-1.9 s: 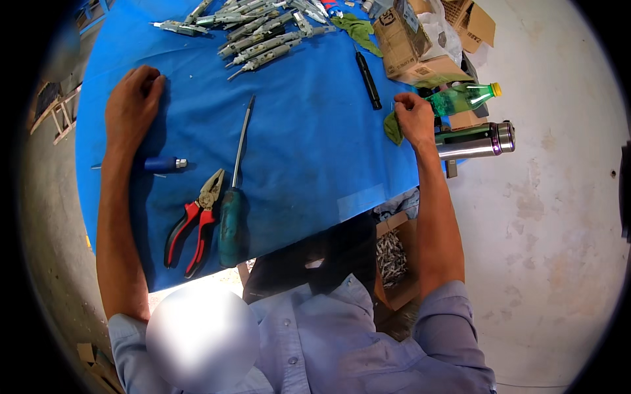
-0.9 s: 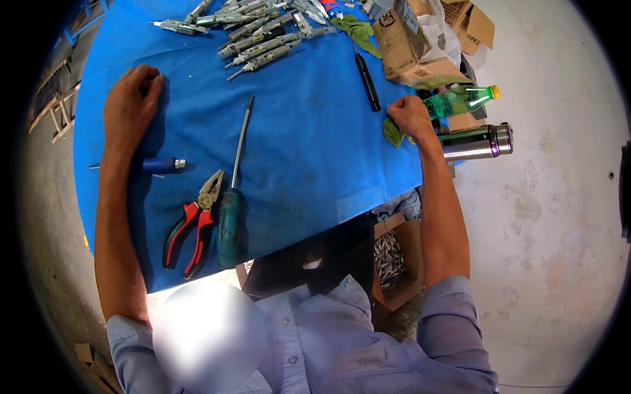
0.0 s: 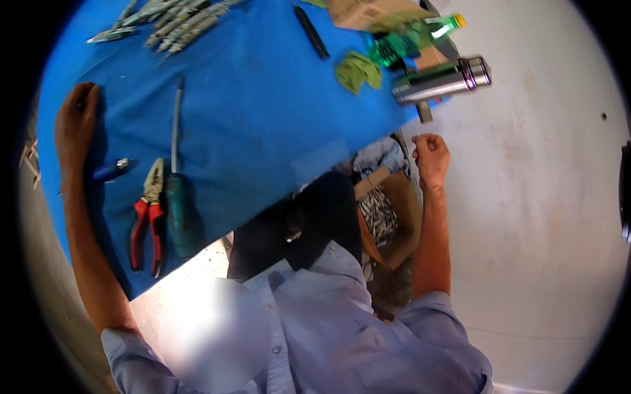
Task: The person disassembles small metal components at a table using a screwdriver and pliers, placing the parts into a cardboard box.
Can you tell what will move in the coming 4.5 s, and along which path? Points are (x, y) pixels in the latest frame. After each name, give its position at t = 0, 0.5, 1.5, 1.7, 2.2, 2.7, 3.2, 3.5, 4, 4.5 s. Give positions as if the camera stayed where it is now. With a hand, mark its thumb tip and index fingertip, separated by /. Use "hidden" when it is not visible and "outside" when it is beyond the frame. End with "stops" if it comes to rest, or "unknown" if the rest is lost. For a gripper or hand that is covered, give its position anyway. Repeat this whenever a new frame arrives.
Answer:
left hand: (97, 89)/(94, 85) (83, 87)/(80, 80) (109, 187)/(108, 183) (108, 188)/(106, 179) (105, 175)/(102, 177) (72, 153)/(74, 151) (406, 220)/(417, 205) (350, 228)/(350, 215) (248, 232)/(245, 226) (96, 217)/(88, 211)
right hand: (419, 140)/(420, 142) (432, 227)/(431, 226) (359, 206)/(364, 197) (354, 202)/(359, 193) (348, 206)/(353, 195) (347, 200)/(346, 200) (346, 199)/(345, 198) (347, 198)/(346, 196) (349, 198)/(347, 196) (369, 189)/(365, 186)

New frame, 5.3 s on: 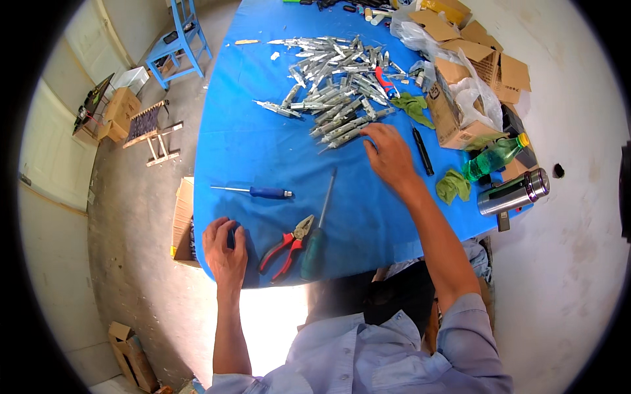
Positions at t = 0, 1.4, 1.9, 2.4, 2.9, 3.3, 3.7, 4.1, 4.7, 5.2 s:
long screwdriver with green handle: (319, 229) (319, 229) (319, 229) (312, 227) (310, 228) (310, 231) (311, 236) (323, 262) (355, 312) (353, 307)
small metal component with a thin pin: (346, 137) (401, 251) (391, 272) (389, 274) (392, 277) (396, 278) (397, 279) (400, 275) (403, 266) (401, 267)
left hand: (238, 230)/(232, 225) (227, 221)/(223, 217) (279, 254)/(272, 241) (299, 256)/(290, 240) (303, 251)/(294, 234) (303, 254)/(293, 237) (303, 258)/(294, 240) (307, 287)/(302, 263) (328, 325)/(330, 312) (324, 321)/(330, 309)
right hand: (366, 144)/(364, 133) (396, 265)/(393, 254) (384, 279)/(382, 271) (385, 283)/(380, 267) (397, 281)/(386, 270) (400, 281)/(392, 271) (400, 283)/(397, 269) (400, 281)/(401, 269) (402, 272)/(405, 261) (403, 271)/(403, 261)

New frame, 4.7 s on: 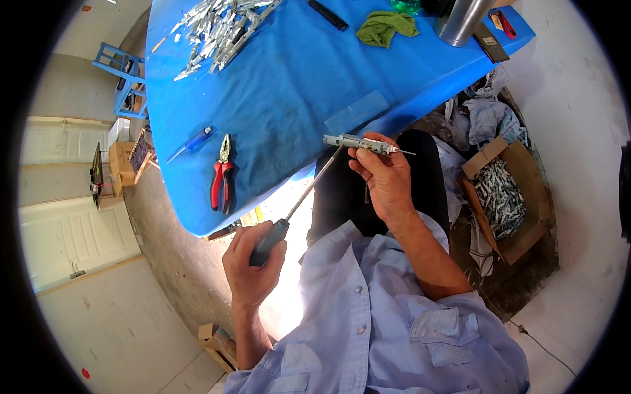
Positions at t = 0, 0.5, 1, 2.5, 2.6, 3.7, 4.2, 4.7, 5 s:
long screwdriver with green handle: (288, 218) (284, 212) (284, 213) (281, 204) (281, 205) (282, 209) (278, 210) (286, 207) (288, 204)
small metal component with a thin pin: (361, 144) (360, 146) (357, 146) (354, 148) (353, 148) (350, 156) (343, 152) stops
left hand: (279, 242)/(269, 226) (276, 238)/(268, 222) (274, 237)/(271, 225) (270, 233)/(271, 210) (270, 233)/(271, 210) (273, 234)/(274, 212) (266, 237)/(271, 215) (264, 244)/(277, 212) (263, 242)/(276, 208)
right hand: (362, 151)/(365, 137) (364, 149)/(364, 138) (358, 151)/(357, 137) (353, 157)/(353, 140) (353, 157)/(353, 140) (357, 153)/(346, 165) (351, 157)/(348, 171) (343, 165)/(358, 169) (345, 166)/(359, 169)

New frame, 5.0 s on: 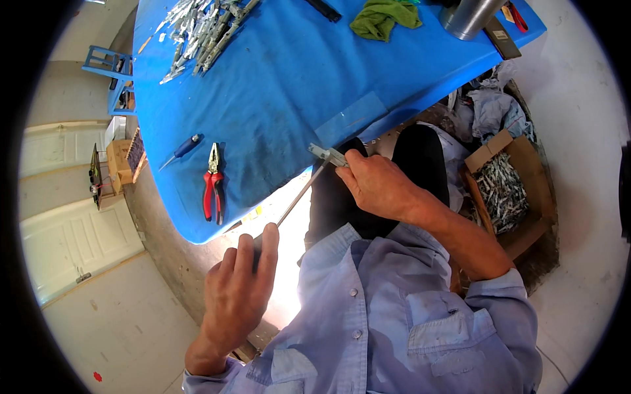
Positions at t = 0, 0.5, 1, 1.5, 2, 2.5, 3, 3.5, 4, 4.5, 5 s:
long screwdriver with green handle: (278, 225) (278, 224) (285, 227) (288, 212) (291, 205) (309, 220) (334, 220) (334, 218) (319, 233) (335, 231) (339, 223)
small metal component with a thin pin: (335, 158) (336, 155) (337, 156) (338, 157) (338, 159) (350, 175) (372, 173) (383, 173) (411, 160) (402, 157) (400, 156)
left hand: (257, 259)/(267, 227) (272, 251)/(272, 227) (265, 263)/(275, 230) (280, 240)/(280, 215) (288, 225)/(284, 204) (305, 235)/(308, 215) (328, 237)/(331, 214) (329, 235)/(332, 212) (316, 254)/(312, 230) (328, 250)/(328, 226) (330, 245)/(332, 222)
right hand: (340, 173)/(356, 175) (340, 170)/(356, 171) (341, 171)/(357, 172) (340, 173)/(356, 174) (338, 167)/(344, 179) (360, 164)/(344, 172) (385, 160)/(358, 164) (394, 159)/(366, 165) (423, 152)/(409, 147) (412, 157)/(415, 152) (412, 160)/(410, 154)

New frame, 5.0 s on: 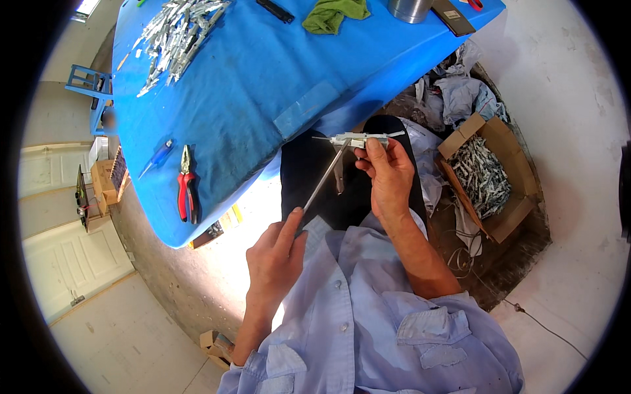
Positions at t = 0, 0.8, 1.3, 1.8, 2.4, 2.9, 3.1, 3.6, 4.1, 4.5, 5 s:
long screwdriver with green handle: (304, 211) (282, 212) (237, 190) (206, 160) (205, 144) (197, 151) (198, 149) (188, 145) (188, 145) hidden hidden
small metal component with a thin pin: (360, 141) (355, 145) (383, 142) (394, 149) (380, 152) (415, 143) (424, 144) (452, 149) (431, 226) (436, 228) (431, 229)
left hand: (300, 236)/(298, 211) (283, 233)/(276, 210) (243, 212)/(227, 193) (209, 178)/(198, 165) (209, 158)/(195, 147) (209, 162)/(196, 147) (220, 154)/(210, 137) (294, 139)/(298, 121) (357, 148)/(360, 139) (335, 154)/(334, 151) (302, 170)/(299, 167)
right hand: (372, 142)/(370, 139) (365, 152)/(366, 134) (396, 148)/(398, 130) (411, 155)/(410, 143) (403, 152)/(397, 148) (436, 142)/(430, 145) (444, 143)/(437, 144) (468, 156)/(460, 156) (431, 223)/(433, 226) (436, 225)/(437, 227) (435, 231)/(438, 229)

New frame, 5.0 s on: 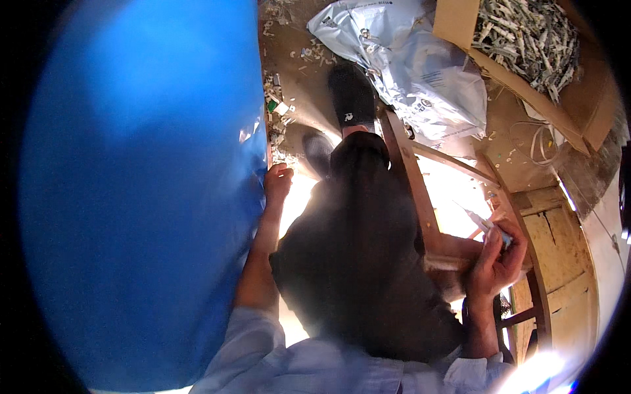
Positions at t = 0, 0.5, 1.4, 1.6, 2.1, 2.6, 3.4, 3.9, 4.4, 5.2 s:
small metal component with a thin pin: (488, 229) (486, 236) (483, 233) (481, 232) (483, 235) (485, 237) (494, 245) (482, 229) (485, 234) (483, 228)
left hand: (288, 170)/(284, 165) (286, 149)/(276, 153) (283, 138)/(279, 139) (283, 117)/(278, 116) (277, 105)/(272, 112) (283, 89)/(278, 94) (474, 30)/(442, 8) (292, 157)/(292, 159) (281, 131)/(278, 134) (279, 92)/(289, 103)
right hand: (495, 234)/(501, 224) (497, 246)/(502, 236) (490, 239)/(496, 232) (490, 238)/(495, 231) (490, 242)/(495, 234) (491, 243)/(495, 236) (482, 233)/(490, 224) (490, 237)/(497, 228) (495, 242)/(500, 232) (489, 235)/(495, 223)

